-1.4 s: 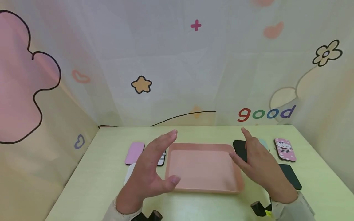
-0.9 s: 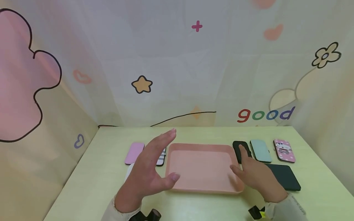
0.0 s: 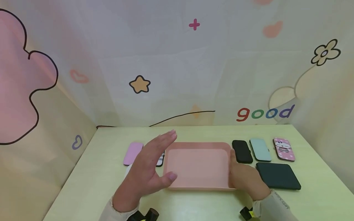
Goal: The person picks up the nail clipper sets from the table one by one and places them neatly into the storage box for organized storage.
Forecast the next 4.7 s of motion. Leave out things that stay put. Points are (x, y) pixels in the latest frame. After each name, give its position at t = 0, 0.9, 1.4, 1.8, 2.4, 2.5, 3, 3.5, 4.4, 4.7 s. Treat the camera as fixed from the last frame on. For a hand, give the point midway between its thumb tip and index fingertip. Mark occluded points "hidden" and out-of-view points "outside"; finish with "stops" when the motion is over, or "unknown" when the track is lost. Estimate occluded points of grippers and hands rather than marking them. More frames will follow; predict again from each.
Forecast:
white square nail clipper case with brown label: (128, 172) (128, 172) (128, 172) (128, 172) (128, 172) (128, 172) (143, 179) (145, 179) (158, 165) (164, 162)
left hand: (176, 151) (169, 159) (160, 169) (151, 172) (145, 177) (145, 177) (146, 176) (148, 177) (160, 163) (164, 161)

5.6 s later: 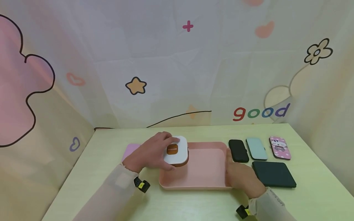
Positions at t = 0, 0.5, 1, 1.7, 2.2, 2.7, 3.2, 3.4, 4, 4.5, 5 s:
white square nail clipper case with brown label: (174, 150) (180, 151) (182, 156) (182, 159) (181, 159) (181, 160) (179, 157) stops
left hand: (177, 151) (183, 152) (186, 156) (186, 159) (185, 159) (185, 159) (182, 157) (182, 157) (181, 157) (178, 156) (168, 146)

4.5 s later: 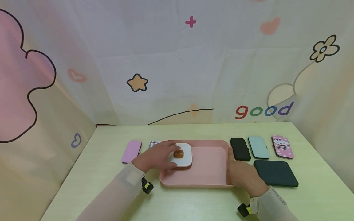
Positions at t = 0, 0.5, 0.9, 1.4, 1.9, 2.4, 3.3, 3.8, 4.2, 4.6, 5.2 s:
plaid nail clipper case: (154, 144) (154, 144) (154, 144) (154, 144) (157, 151) (158, 151) (156, 148) (162, 146) (168, 145) (176, 145) (185, 146)
left hand: (179, 154) (169, 143) (162, 144) (163, 149) (163, 149) (164, 150) (162, 147) (167, 144) (173, 144) (179, 143) (189, 144)

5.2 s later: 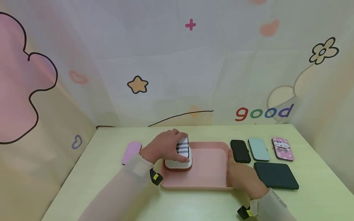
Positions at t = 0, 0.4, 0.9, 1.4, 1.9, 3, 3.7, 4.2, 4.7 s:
plaid nail clipper case: (182, 147) (189, 148) (196, 150) (201, 151) (204, 154) (203, 159) stops
left hand: (188, 146) (195, 147) (202, 147) (207, 150) (209, 152) (208, 157) (207, 159) (205, 161) (203, 161)

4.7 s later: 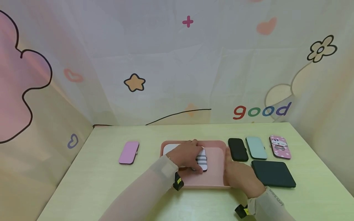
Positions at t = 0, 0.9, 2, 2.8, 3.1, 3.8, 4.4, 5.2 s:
plain pink nail clipper case: (129, 152) (129, 152) (129, 152) (129, 152) (129, 152) (130, 152) (132, 152) (142, 149)
left hand: (201, 160) (201, 152) (173, 139) (151, 144) (144, 148) (137, 150) (141, 151) (150, 146)

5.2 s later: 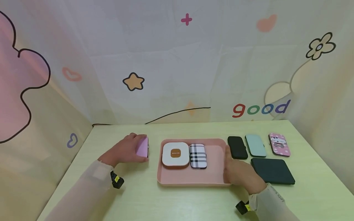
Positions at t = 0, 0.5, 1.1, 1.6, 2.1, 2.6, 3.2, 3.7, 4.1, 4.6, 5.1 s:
plain pink nail clipper case: (142, 148) (150, 146) (169, 143) (184, 144) (197, 148) (204, 153) (211, 155) (216, 155) (219, 156) (223, 156) (223, 157)
left hand: (150, 145) (158, 143) (176, 140) (189, 142) (201, 146) (207, 150) (213, 153) (218, 153) (220, 153) (223, 154) (223, 155)

